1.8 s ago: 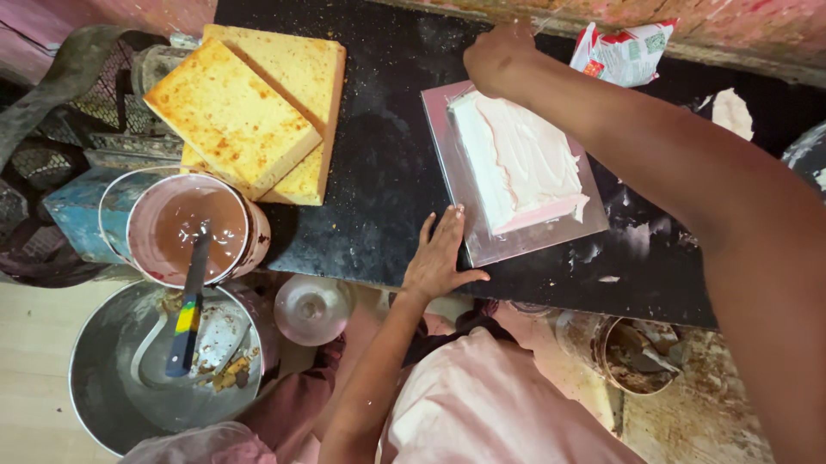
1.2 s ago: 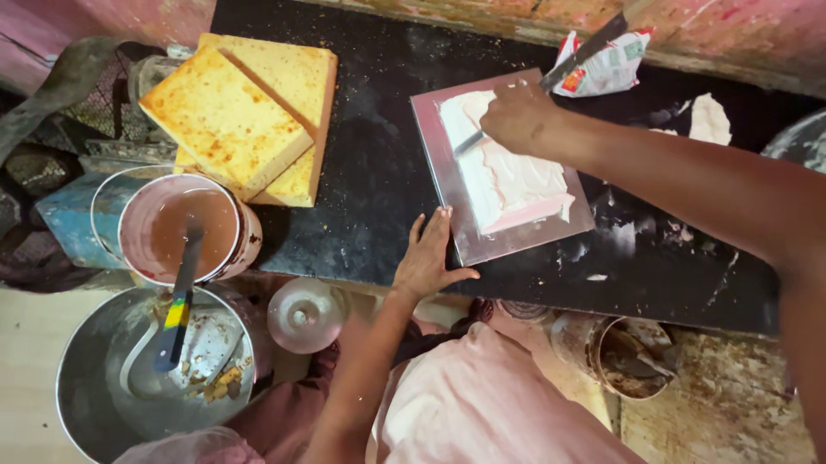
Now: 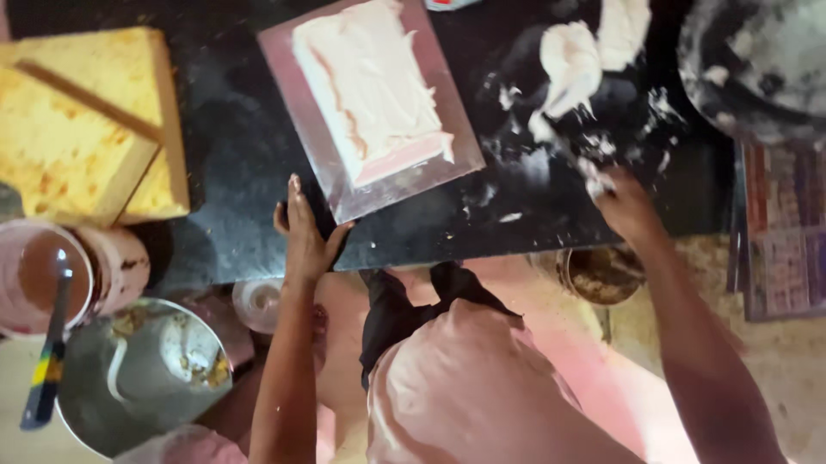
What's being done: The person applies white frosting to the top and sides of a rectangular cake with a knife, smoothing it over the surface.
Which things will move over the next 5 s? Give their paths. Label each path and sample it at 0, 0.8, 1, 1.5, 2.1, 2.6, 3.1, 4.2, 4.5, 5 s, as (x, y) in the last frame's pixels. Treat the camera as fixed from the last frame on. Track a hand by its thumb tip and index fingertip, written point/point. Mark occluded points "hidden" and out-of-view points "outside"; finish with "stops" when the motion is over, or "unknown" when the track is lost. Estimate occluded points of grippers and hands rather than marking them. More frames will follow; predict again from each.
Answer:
long knife with wooden handle: (607, 193) (413, 80) (398, 62) outside (533, 177) (587, 197) outside outside outside (513, 120)
left hand: (351, 225)/(295, 190) (331, 218)/(282, 185) (331, 215)/(282, 184) (330, 216)/(284, 183) (332, 215)/(279, 183) (332, 218)/(273, 188) (331, 217)/(281, 185) stops
right hand: (595, 192)/(593, 177) (350, 159)/(352, 151) (351, 146)/(357, 140) (318, 71)/(329, 68) (491, 156)/(476, 149) (561, 195)/(555, 178) (321, 65)/(325, 60) (305, 14)/(308, 10) (325, 65)/(331, 58) (398, 167)/(388, 162)

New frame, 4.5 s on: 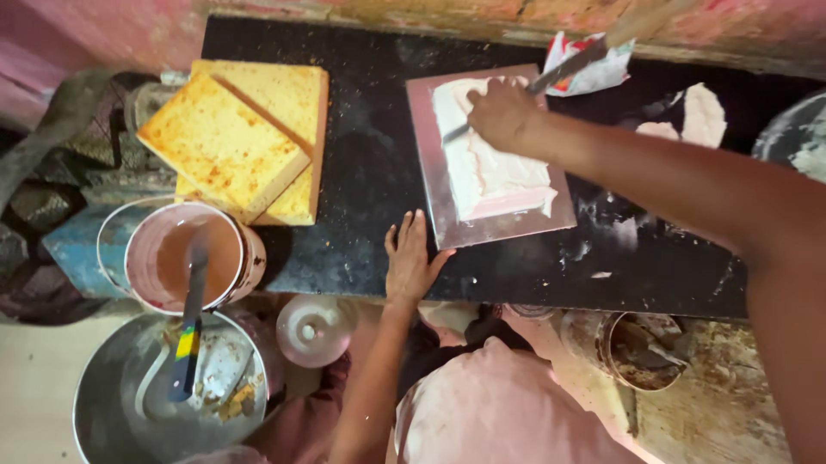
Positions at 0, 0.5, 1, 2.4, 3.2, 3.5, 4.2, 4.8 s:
long knife with wooden handle: (568, 67) (668, 205) (677, 374) outside (546, 35) (564, 84) (544, 107) (601, 83)
left hand: (453, 252)/(419, 213) (446, 254)/(415, 216) (453, 256)/(417, 213) (440, 243)/(401, 201) (441, 242)/(404, 201) (441, 243)/(403, 203) (436, 253)/(393, 217) (443, 263)/(387, 234)
right hand: (489, 129)/(493, 124) (549, 224)/(537, 219) (672, 372)/(679, 349) (444, 58)/(446, 57) (468, 101)/(471, 99) (479, 149)/(483, 151) (498, 205)/(499, 199) (561, 191)/(562, 182)

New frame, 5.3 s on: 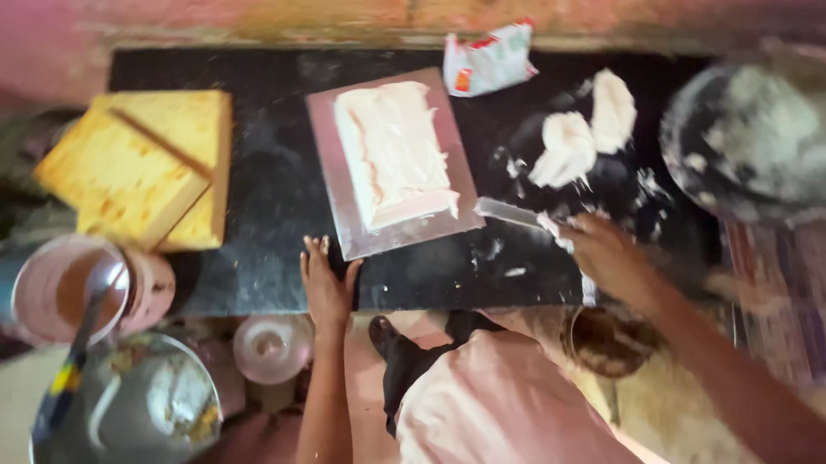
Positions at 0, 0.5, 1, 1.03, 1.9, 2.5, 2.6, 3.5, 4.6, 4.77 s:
long knife with wooden handle: (607, 245) (579, 453) (512, 254) (514, 258) (540, 211) (353, 52) (333, 52) (370, 67) (570, 172) (623, 275)
frosted rectangular cake on silver board: (395, 155) (395, 155) (395, 155) (385, 161) (380, 184) (387, 160) stops
left hand: (359, 260)/(310, 237) (357, 265)/(324, 239) (332, 260)/(282, 244) (325, 261)/(273, 249) (266, 218)/(244, 227) (310, 245)/(261, 222) (307, 245)/(258, 224) (305, 244)/(255, 223) (301, 256)/(259, 239) (309, 239)/(292, 223)
right hand: (576, 250)/(558, 231) (564, 428)/(573, 424) (495, 208)/(488, 202) (494, 210)/(486, 203) (491, 160)/(479, 154) (309, 117)/(315, 122) (298, 117)/(304, 122) (323, 144)/(332, 142) (501, 212)/(492, 208) (594, 269)/(585, 251)

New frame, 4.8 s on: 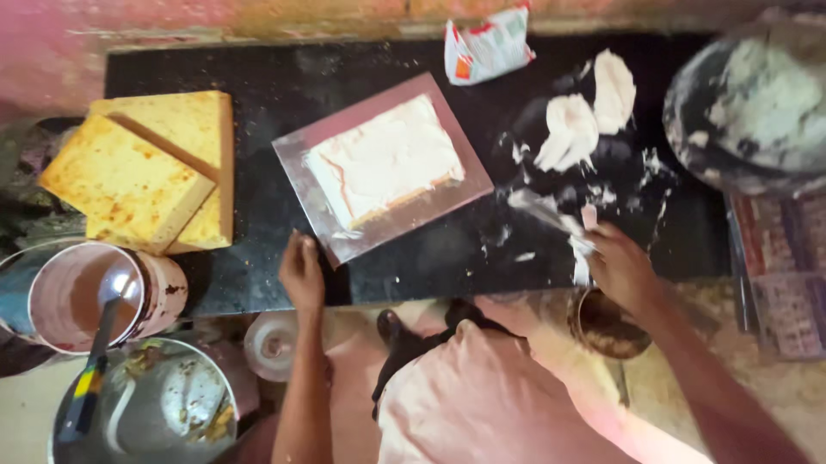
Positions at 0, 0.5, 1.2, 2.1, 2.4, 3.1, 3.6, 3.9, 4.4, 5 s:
long knife with wooden handle: (619, 258) (641, 424) (455, 92) (562, 202) (475, 192) (397, 127) (391, 105) (367, 84) hidden hidden
frosted rectangular cake on silver board: (383, 162) (383, 162) (368, 178) (392, 160) stops
left hand: (311, 243)/(292, 229) (326, 238)/(297, 230) (295, 232)/(279, 261) (261, 179)/(258, 171) (281, 229)/(253, 206) (278, 236)/(239, 218) (277, 237)/(239, 220) (279, 241)/(239, 223) (268, 376)/(251, 345) (324, 442)/(343, 402)
right hand: (591, 253)/(582, 237) (627, 373)/(638, 359) (421, 91)/(415, 94) (519, 160)/(536, 132) (430, 198)/(415, 163) (338, 212)/(341, 204) (348, 190)/(352, 186) (335, 146)/(343, 142) (422, 131)/(426, 129) (460, 124)/(459, 124)

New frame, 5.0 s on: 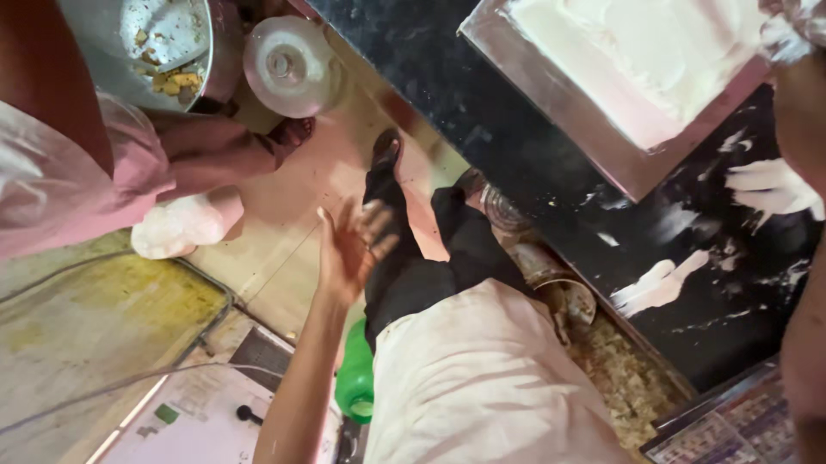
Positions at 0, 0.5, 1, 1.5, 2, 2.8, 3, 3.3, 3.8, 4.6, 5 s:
long knife with wooden handle: hidden hidden outside outside (739, 233) (551, 359) (548, 383) (555, 388) (520, 392) (550, 360) (533, 345)
left hand: (315, 219)/(352, 204) (289, 212)/(312, 205) (303, 205)/(328, 216) (307, 133)/(327, 136) (317, 72)/(301, 82) (390, 125)/(376, 105) (400, 167)/(398, 142) (430, 170)/(436, 146) (407, 165)/(410, 141) (398, 162)/(399, 137) (412, 180)/(417, 157)
right hand: (754, 99)/(748, 97) (752, 123)/(743, 117) (770, 185)/(764, 167) (792, 211)/(800, 173) (703, 240)/(717, 214) (599, 326)/(567, 319) (590, 353)/(613, 350) (576, 359)/(600, 355) (529, 384)/(518, 378) (553, 356)/(573, 350) (543, 338)/(564, 331)

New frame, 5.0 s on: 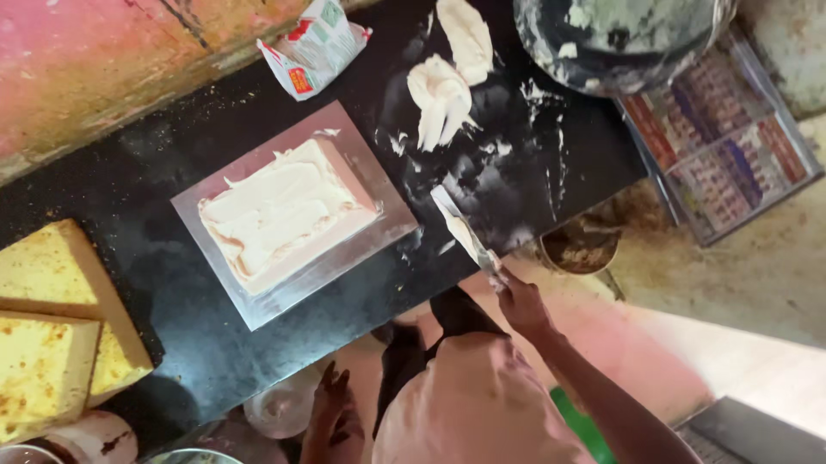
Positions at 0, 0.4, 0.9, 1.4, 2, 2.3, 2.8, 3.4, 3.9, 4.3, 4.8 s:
long knife with wooden handle: (516, 296) (513, 248) (560, 214) (447, 48) (357, 236) (320, 149) (398, 122) (430, 231) (434, 249) (407, 219) (340, 149)
frosted rectangular cake on silver board: (289, 214) (289, 214) (289, 214) (289, 214) (289, 214) (289, 214) (289, 214) (289, 214) (289, 214) (268, 215) (222, 266)
left hand: (351, 374)/(337, 361) (391, 333)/(387, 324) (461, 217)/(468, 201) (442, 204)/(448, 206) (350, 335)/(351, 338) (352, 283)/(355, 276) (202, 300)/(214, 290) (149, 209)/(147, 222) (161, 249)/(151, 238) (134, 255)/(100, 230) (201, 383)/(154, 412)
right hand: (511, 287)/(508, 265) (515, 247)/(508, 230) (569, 222)/(558, 199) (446, 85)/(439, 76) (475, 24)/outside (427, 128)/(417, 97) (395, 136)/(393, 139) (414, 224)/(409, 209) (420, 224)/(414, 225) (408, 195)/(398, 204) (326, 154)/(316, 144)

